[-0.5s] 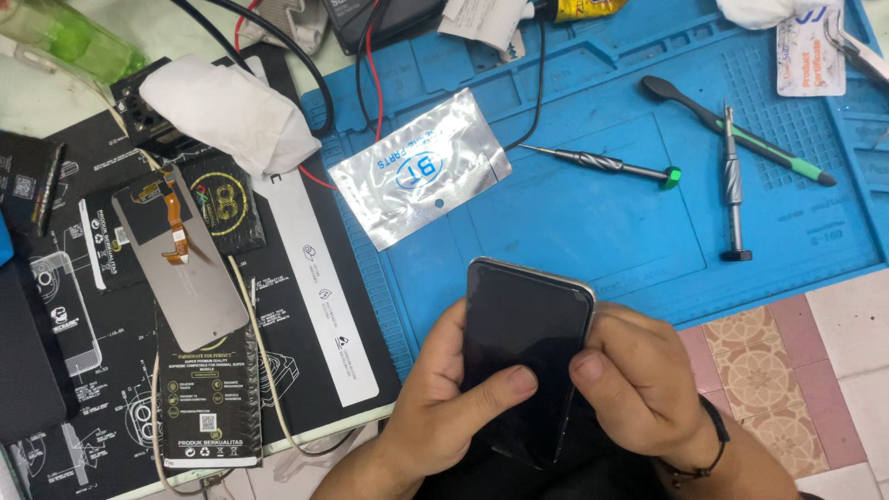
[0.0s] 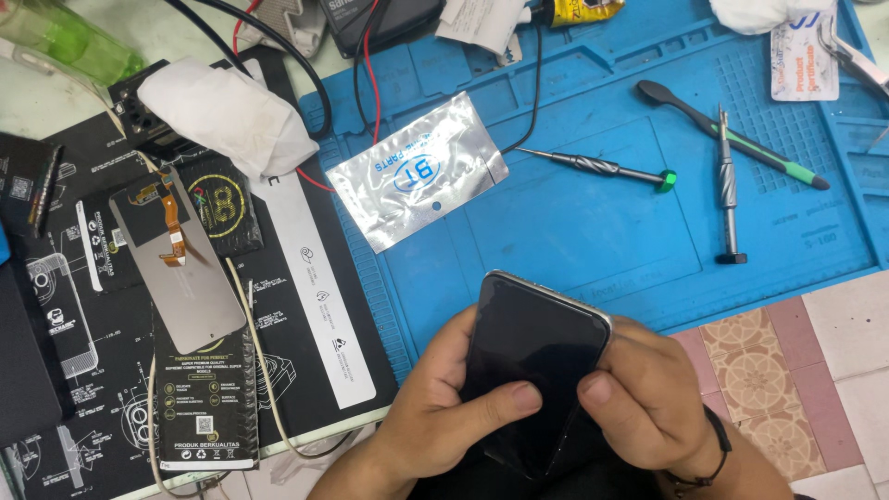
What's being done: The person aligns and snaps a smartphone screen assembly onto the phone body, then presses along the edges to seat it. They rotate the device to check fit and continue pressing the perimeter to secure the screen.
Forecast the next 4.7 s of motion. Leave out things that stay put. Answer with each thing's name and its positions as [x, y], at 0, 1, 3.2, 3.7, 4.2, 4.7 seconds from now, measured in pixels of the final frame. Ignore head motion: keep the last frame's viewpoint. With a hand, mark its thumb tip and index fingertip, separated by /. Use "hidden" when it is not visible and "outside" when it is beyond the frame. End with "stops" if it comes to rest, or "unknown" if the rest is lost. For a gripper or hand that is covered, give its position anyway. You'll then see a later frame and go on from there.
black smartphone: [533, 372] [528, 320] hidden [418, 250] [411, 241] [410, 246]
left hand: [527, 396]/[527, 313] [380, 327]/[411, 251] unknown
right hand: [588, 378]/[578, 371] [633, 279]/[627, 270] unknown

